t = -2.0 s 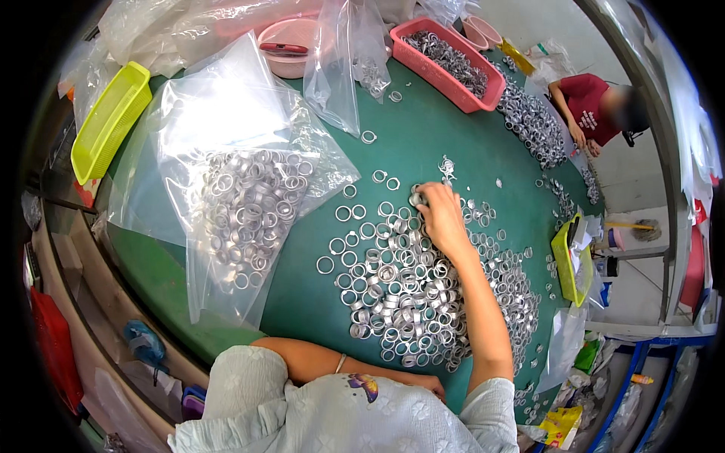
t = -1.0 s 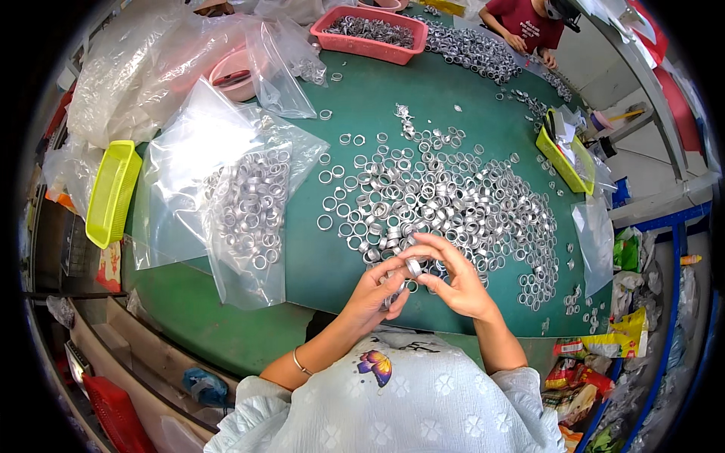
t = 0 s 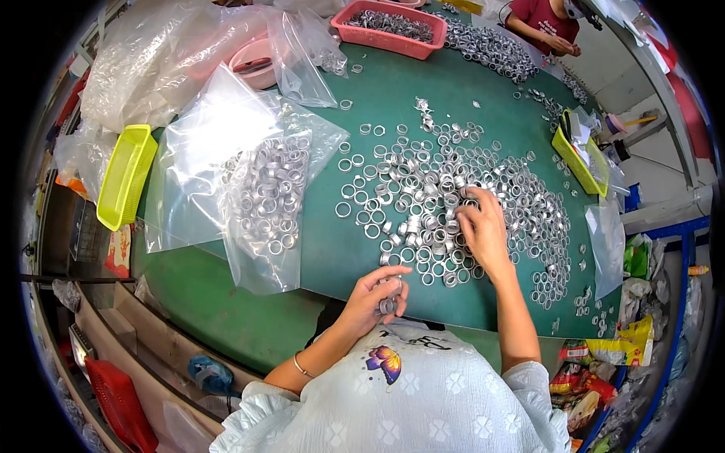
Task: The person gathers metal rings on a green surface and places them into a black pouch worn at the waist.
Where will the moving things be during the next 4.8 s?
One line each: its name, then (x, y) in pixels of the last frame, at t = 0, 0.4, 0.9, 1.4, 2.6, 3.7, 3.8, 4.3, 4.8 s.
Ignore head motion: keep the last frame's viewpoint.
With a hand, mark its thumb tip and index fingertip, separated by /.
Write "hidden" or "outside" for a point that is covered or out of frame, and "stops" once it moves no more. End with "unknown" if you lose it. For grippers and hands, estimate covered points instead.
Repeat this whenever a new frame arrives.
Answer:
handful of metal rings: (389, 301) (387, 307) (378, 299) (384, 291) (392, 276) (388, 278) (392, 281) (411, 297) (405, 281)
pile of metal rings: (459, 206) (462, 206) (458, 203) (467, 205) (477, 204) (472, 206) (471, 205) (470, 204) (463, 205)
left hand: (396, 282)/(409, 275) (398, 296)/(406, 295) (391, 290)/(398, 285) (403, 293)/(405, 287) (414, 275)/(411, 256) (410, 280)/(414, 266) (411, 284)/(416, 270) (428, 301)/(437, 286) (427, 285)/(433, 267)
right hand: (460, 217)/(461, 209) (411, 258)/(411, 236) (463, 225)/(470, 220) (444, 266)/(445, 249) (433, 267)/(440, 240) (473, 263)/(483, 241) (487, 252)/(498, 235) (462, 203)/(456, 196) (479, 230)/(475, 227)

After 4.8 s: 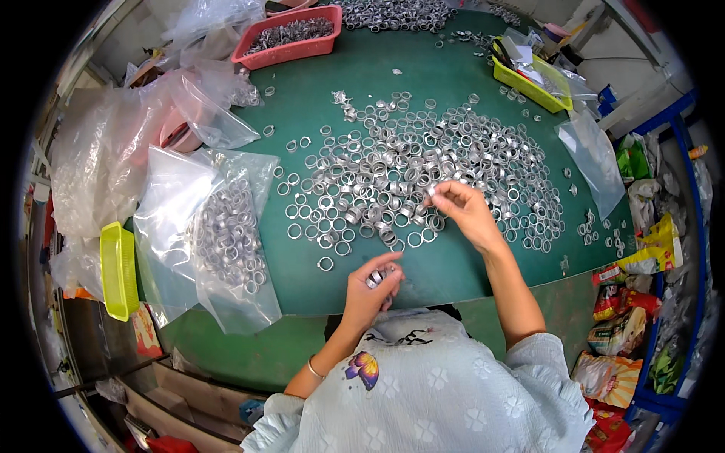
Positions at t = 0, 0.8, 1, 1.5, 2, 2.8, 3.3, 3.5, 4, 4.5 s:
handful of metal rings: (376, 277) (381, 265) (364, 277) (236, 311) hidden hidden hidden hidden hidden hidden
pile of metal rings: (421, 172) (421, 172) (421, 172) (421, 172) (428, 176) (443, 175) (441, 174) (441, 176) (439, 178) (437, 172)
left hand: (398, 274)/(400, 254) (399, 265)/(395, 242) (358, 258)/(368, 251) (215, 297)/(215, 288) (211, 281)/(204, 263) (363, 253)/(349, 219) (414, 243)/(416, 206) (405, 242)/(407, 210) (352, 219)/(350, 201) (378, 234)/(383, 214)
right hand: (433, 200)/(429, 197) (405, 259)/(403, 256) (412, 248)/(408, 243) (383, 278)/(379, 268) (464, 194)/(484, 173) (449, 195)/(460, 173) (418, 237)/(428, 201) (434, 267)/(431, 236) (502, 222)/(504, 213) (482, 178)/(482, 175)

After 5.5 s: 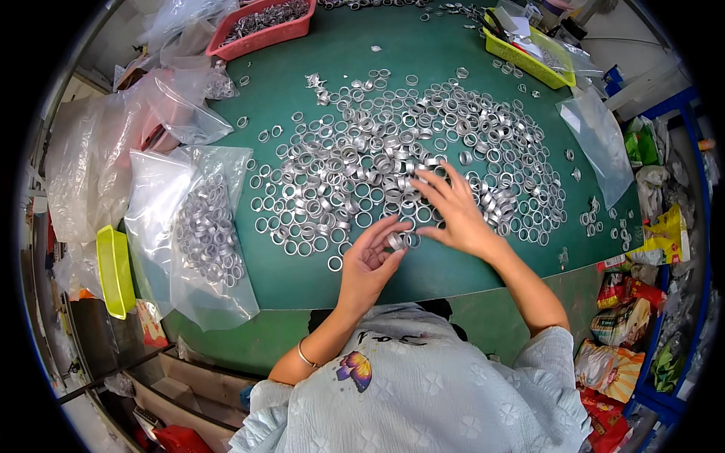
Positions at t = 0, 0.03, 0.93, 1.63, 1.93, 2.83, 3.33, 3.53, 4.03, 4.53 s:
small bunch of metal rings: (395, 241) (394, 241) hidden hidden hidden (393, 260) (391, 257) (390, 256) (388, 254) (378, 256)
silver metal ring: hidden hidden hidden hidden (448, 163) (439, 221) (417, 246) (416, 245) (396, 241) (386, 246)
left hand: (401, 252)/(395, 215) (399, 253)/(394, 218) (356, 236)/(358, 216) (374, 231)/(372, 216) (368, 225)/(367, 214) (414, 259)/(421, 240) (403, 242)/(423, 233) (401, 247)/(420, 232) (377, 243)/(405, 224) (374, 246)/(390, 230)
right hand: (422, 231)/(415, 186) (422, 237)/(412, 193) (457, 201)/(459, 187) (451, 235)/(436, 223) (452, 183)/(449, 172) (436, 237)/(439, 211) (420, 263)/(414, 236) (419, 258)/(412, 232) (374, 195)/(372, 162) (439, 222)/(431, 201)

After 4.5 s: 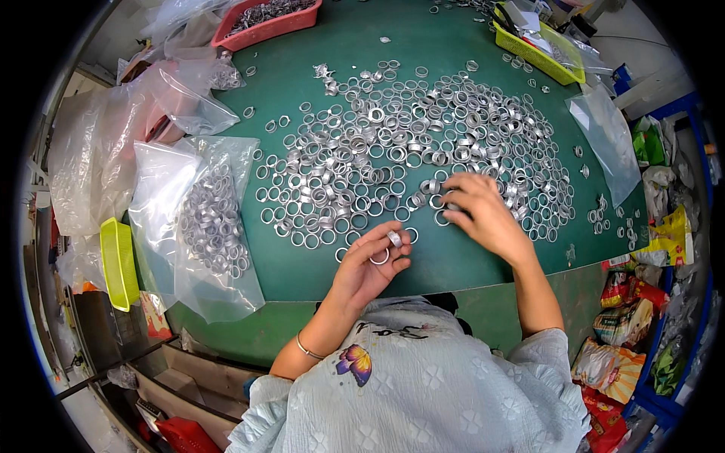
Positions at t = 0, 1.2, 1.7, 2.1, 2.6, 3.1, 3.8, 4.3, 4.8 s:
small bunch of metal rings: (386, 248) hidden hidden hidden hidden (327, 270) (331, 262) (327, 280) hidden
pile of metal rings: (413, 159) (410, 159) (405, 159) (404, 163) (400, 162) (393, 165) stops
left hand: (382, 238)/(399, 222) (373, 254)/(383, 239) (361, 256)/(363, 240) (330, 251)/(334, 239) (325, 250)/(324, 233) (346, 253)/(342, 230) (334, 252)/(343, 243) (325, 256)/(338, 252) (342, 266)/(346, 245)
right hand: (448, 215)/(440, 194) (410, 200)/(394, 177) (367, 168)/(357, 130) (394, 200)/(381, 175) (407, 164)/(406, 144) (378, 192)/(368, 182) (343, 204)/(336, 179) (386, 174)/(378, 164) (328, 200)/(310, 182)

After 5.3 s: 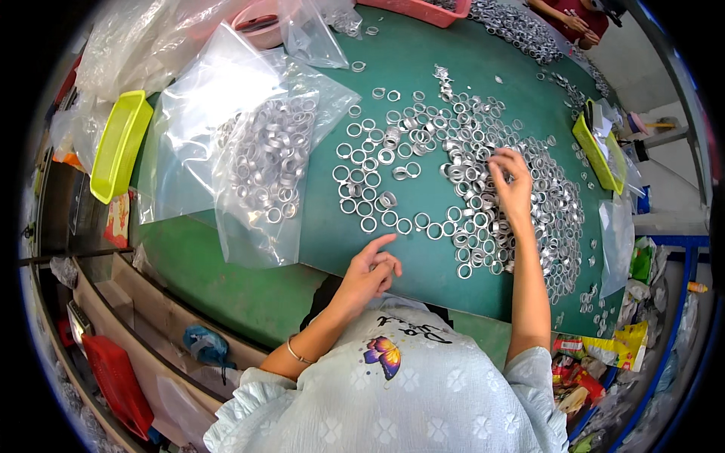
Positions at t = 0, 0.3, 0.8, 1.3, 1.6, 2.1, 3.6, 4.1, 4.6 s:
small bunch of metal rings: hidden hidden (364, 245) (372, 209) (382, 240) (397, 244) (423, 234) hidden hidden
left hand: (392, 262)/(396, 237) (390, 258)/(388, 228) (382, 238)/(383, 214) (393, 205)/(386, 184) (407, 214)/(418, 201) (403, 214)/(434, 227) (439, 208)/(441, 187) (457, 200)/(457, 174) (444, 163)/(444, 143)
right hand: (490, 166)/(491, 158) (466, 133)/(476, 116) (438, 242)/(437, 218) (455, 197)/(468, 171) (426, 244)/(427, 216) (464, 155)/(466, 150) (472, 172)/(458, 177) (502, 140)/(492, 141) (450, 159)/(455, 127)

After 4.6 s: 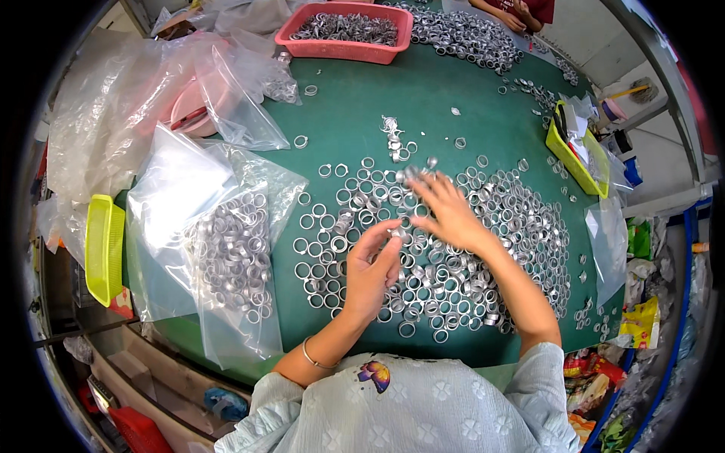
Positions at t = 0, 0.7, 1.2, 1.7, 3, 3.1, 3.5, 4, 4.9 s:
small bunch of metal rings: hidden (371, 253) (379, 258) (387, 271) (383, 269) (382, 270) (388, 272) (397, 291) (404, 288)
pile of metal rings: (442, 249) (427, 239) (427, 239) (427, 239) (427, 239) (427, 239) (427, 239) (422, 246) (469, 253)
left hand: (399, 246)/(398, 221) (378, 244)/(378, 219) (378, 251)/(391, 228) (393, 245)/(400, 231) (381, 237)/(398, 241) (381, 236)/(399, 241) (386, 240)/(400, 250) (413, 264)/(414, 273) (413, 264)/(408, 273)
right hand: (413, 222)/(414, 185) (409, 161)/(410, 155) (420, 173)/(410, 161) (409, 234)/(404, 210) (413, 226)/(407, 205) (409, 239)/(402, 217) (410, 207)/(409, 195) (399, 241)/(381, 214) (482, 229)/(492, 211)

